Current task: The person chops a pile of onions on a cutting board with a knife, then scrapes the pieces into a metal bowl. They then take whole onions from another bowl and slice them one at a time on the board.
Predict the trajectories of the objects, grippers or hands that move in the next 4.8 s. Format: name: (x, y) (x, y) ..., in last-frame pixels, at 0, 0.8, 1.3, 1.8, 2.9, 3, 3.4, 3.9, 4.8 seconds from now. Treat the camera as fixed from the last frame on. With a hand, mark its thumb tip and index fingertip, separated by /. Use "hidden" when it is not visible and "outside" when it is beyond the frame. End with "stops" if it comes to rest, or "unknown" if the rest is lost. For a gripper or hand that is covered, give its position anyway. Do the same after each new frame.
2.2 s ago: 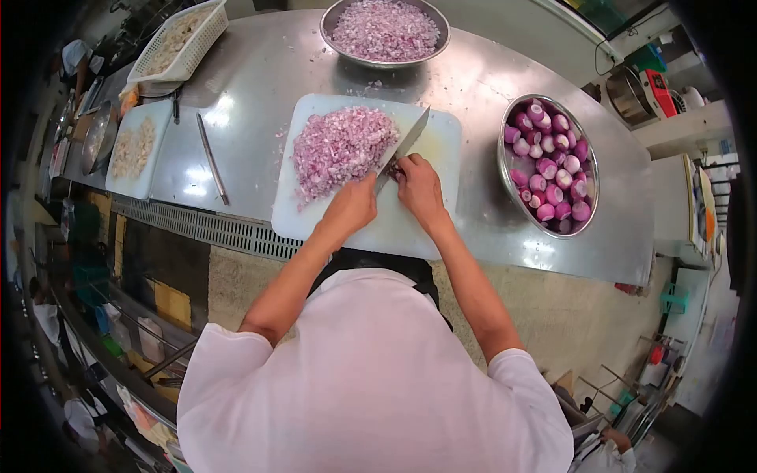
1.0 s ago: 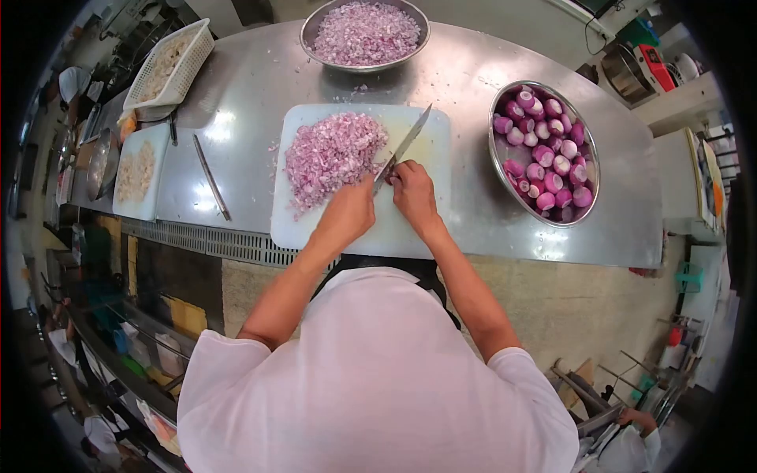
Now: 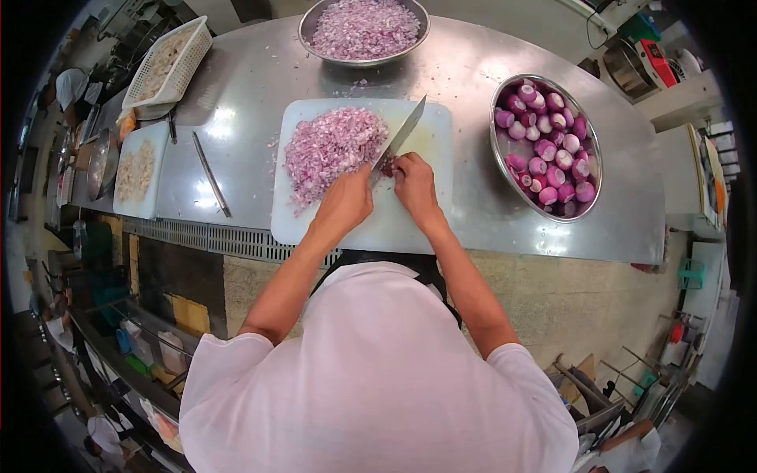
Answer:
cleaver with wooden handle: (401, 136) (399, 131) (402, 135) (411, 137) (412, 133) (423, 151) (356, 149) (322, 122) (265, 198)
pile of chopped red onion: (331, 149) (331, 149) (331, 149) (331, 149) (331, 149) (331, 149) (321, 149) (342, 155) (346, 172)
small red onion piece: (389, 167) (393, 166) (393, 170) (397, 172) (444, 170) (452, 167) (448, 180) (407, 155) hidden
left hand: (366, 183)/(366, 175) (365, 180)/(367, 171) (369, 184)/(369, 174) (376, 181)/(376, 176) (379, 184)/(377, 175) (387, 198)/(385, 190) (325, 194)/(323, 181) (290, 163)/(290, 159) (268, 234)/(270, 234)
right hand: (402, 168)/(397, 163) (406, 165)/(401, 159) (401, 170)/(397, 166) (403, 169)/(399, 164) (438, 163)/(437, 158) (445, 158)/(445, 156) (442, 173)/(441, 169) (398, 151)/(397, 141) (359, 133)/(356, 120)

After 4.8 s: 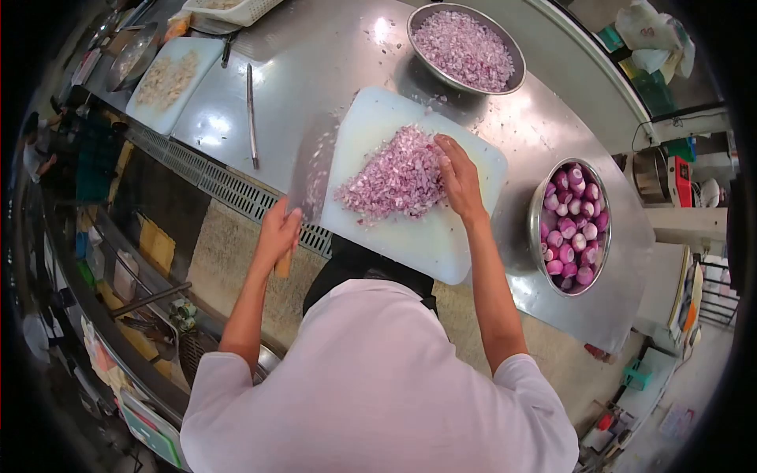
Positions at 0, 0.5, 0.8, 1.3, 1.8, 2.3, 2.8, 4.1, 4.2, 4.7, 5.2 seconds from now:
cleaver with wooden handle: (312, 169) (395, 167) (391, 160) (456, 47) (386, 94) (428, 168) (402, 170) (465, 26) (444, 35) (427, 127) (383, 117)
pile of chopped red onion: (399, 177) (408, 173) (403, 166) (445, 49) (465, 54) stops
left hand: (302, 207)/(302, 207) (388, 211)/(389, 207) (378, 206)/(379, 203) (451, 77)/(451, 77) (342, 129)/(349, 117) (361, 176)/(380, 164) (362, 205)/(363, 193) (454, 50)/(445, 49) (421, 71)/(415, 67) (377, 147)/(388, 135) (339, 154)/(347, 142)
right hand: (442, 153)/(439, 137) (428, 150)/(427, 136) (440, 143)/(431, 130) (506, 24)/(490, 19) (463, 173)/(472, 156) (467, 189)/(470, 179) (430, 188)/(427, 171) (524, 50)/(514, 45) (515, 96)/(509, 90) (385, 228)/(410, 190) (413, 192)/(452, 180)

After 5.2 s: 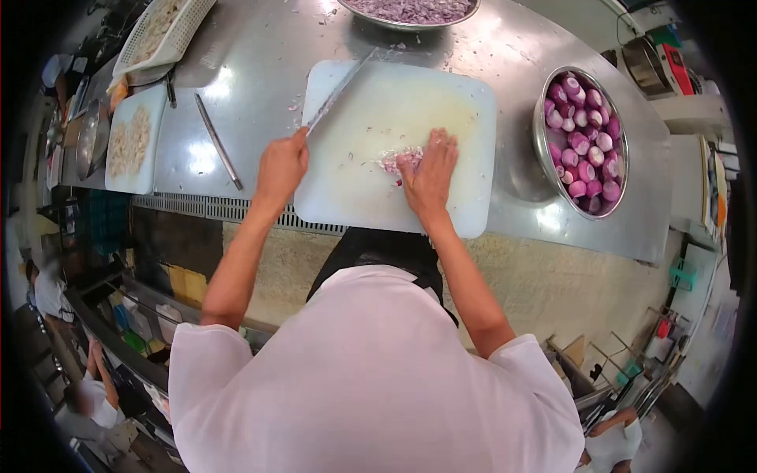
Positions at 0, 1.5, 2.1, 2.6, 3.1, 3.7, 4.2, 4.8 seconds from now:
cleaver with wooden handle: (339, 91) (397, 41) (294, 28) outside (334, 119) (359, 127) (360, 117) (386, 141)
peeled red onion: hidden hidden hidden hidden hidden (571, 86) (472, 98) (395, 141)
left hand: (309, 147)/(313, 131) (373, 106)/(373, 141) (291, 85)/(311, 109) (353, 11)/(357, 36) (325, 164)/(325, 197) (351, 167)/(344, 185) (339, 166)/(336, 159) (332, 197)/(337, 182)
right hand: (401, 156)/(438, 129) outside outside outside outside (568, 88)/(576, 74) (462, 106)/(472, 79) (408, 139)/(405, 135)

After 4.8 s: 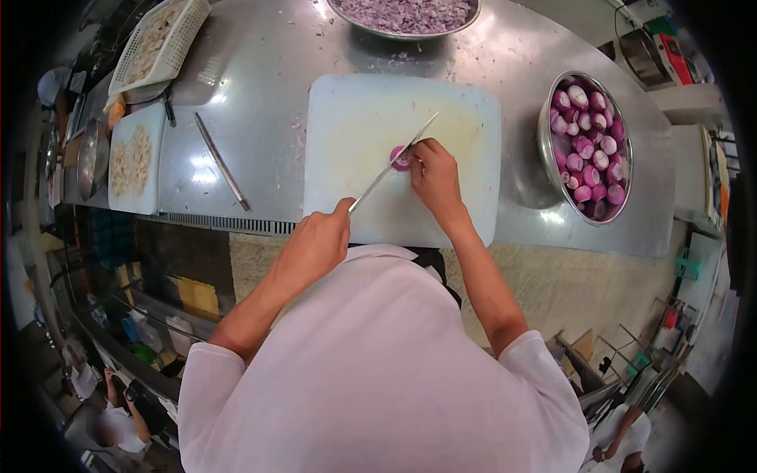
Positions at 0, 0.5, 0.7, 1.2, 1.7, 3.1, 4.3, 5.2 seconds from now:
cleaver with wooden handle: (394, 162) (419, 121) (396, 140) (421, 129) (429, 133) (355, 105) (405, 131) (418, 124)
peeled red onion: (402, 157) (402, 160) (393, 181) (393, 183) (395, 182) (393, 173) (474, 106) (474, 106)
red onion half: hidden hidden hidden (375, 140) (375, 140) (375, 140) (394, 180) (393, 181)
left hand: (343, 221)/(346, 205) (380, 170)/(376, 161) (357, 201)/(356, 185) (383, 190)/(382, 171) (383, 198)/(384, 180) (334, 181)/(330, 158) (372, 200)/(369, 178) (388, 193)/(386, 172)
right hand: (415, 155)/(412, 152) (402, 169)/(404, 150) (395, 187)/(392, 167) (405, 180)/(399, 175) (405, 181)/(404, 179) (392, 171)/(396, 161) (406, 182)/(398, 172) (406, 179)/(401, 175)

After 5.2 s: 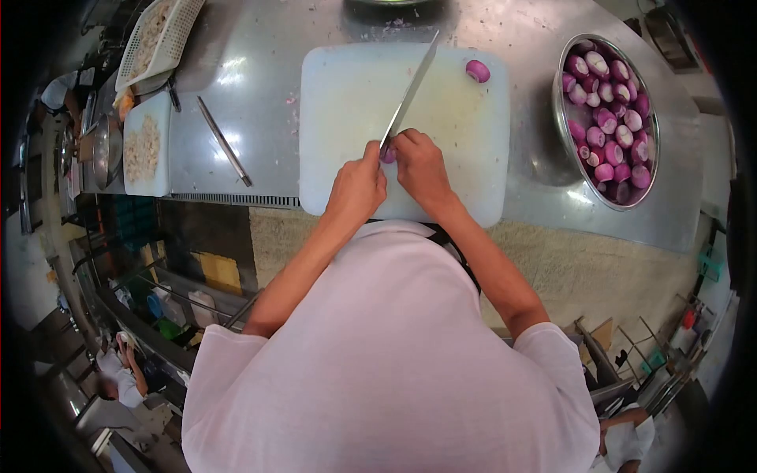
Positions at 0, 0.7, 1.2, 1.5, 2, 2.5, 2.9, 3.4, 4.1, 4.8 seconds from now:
cleaver with wooden handle: (410, 91) (416, 96) (367, 74) (352, 86) (353, 86) (364, 93) (395, 119) (377, 99) (408, 81) (414, 86)
red onion half: (388, 153) (392, 152) (381, 152) (475, 87) stops
peeled red onion: (576, 130) (576, 130) (576, 130) (576, 130) (579, 121) (397, 124) (398, 123) (386, 145) stops
left hand: (380, 165)/(378, 143) (384, 170)/(381, 150) (350, 156)/(343, 134) (337, 163)/(329, 141) (336, 160)/(327, 137) (342, 168)/(335, 139) (346, 201)/(346, 175) (346, 172)/(343, 145) (379, 155)/(376, 133) (381, 158)/(379, 135)
right hand: (402, 150)/(396, 145) (408, 152)/(402, 150) (385, 149)/(385, 144) (477, 93)/(470, 86) (573, 119)/(578, 117) (409, 127)/(396, 109) (414, 118)/(408, 113) (390, 147)/(383, 132) (399, 139)/(394, 136) (404, 141)/(399, 139)

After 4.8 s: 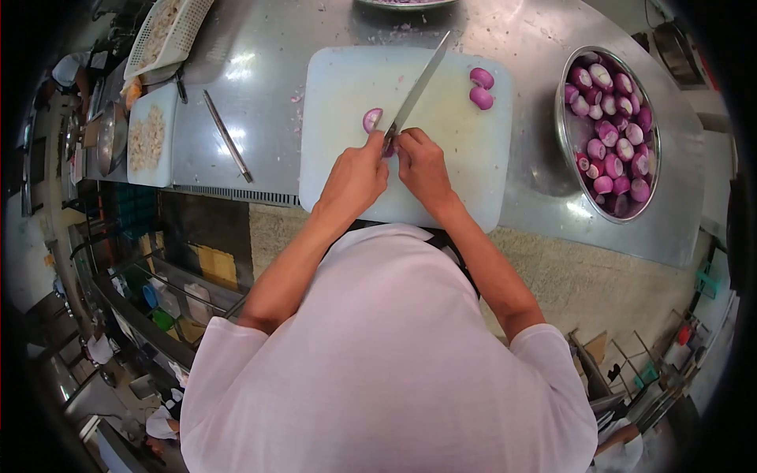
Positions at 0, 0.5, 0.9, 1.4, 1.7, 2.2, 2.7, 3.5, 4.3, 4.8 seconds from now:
cleaver with wooden handle: (416, 91) (371, 72) (343, 89) (361, 97) (399, 91) (407, 91) (418, 92) (360, 86) (361, 87) (381, 103)
peeled red onion: (390, 147) (384, 145) (468, 113) (474, 115) stops
red onion half: (373, 119) (373, 119) (373, 119) (381, 145) (381, 148) (383, 148) (387, 147) (445, 137) (474, 138) (474, 138)
peeled red onion: hidden hidden hidden hidden hidden hidden hidden hidden (595, 138) (409, 119)
left hand: (381, 161)/(379, 138) (347, 149)/(337, 124) (329, 161)/(320, 143) (340, 170)/(333, 144) (363, 167)/(360, 142) (367, 166)/(366, 144) (378, 161)/(376, 138) (339, 159)/(334, 139) (338, 159)/(332, 136) (348, 182)/(344, 155)
right hand: (404, 145)/(399, 142) (388, 144)/(387, 136) (459, 107)/(455, 93) (386, 149)/(384, 137) (393, 142)/(387, 136) (398, 146)/(392, 141) (402, 149)/(397, 144) (444, 146)/(438, 133) (585, 129)/(592, 115) (414, 130)/(416, 105)

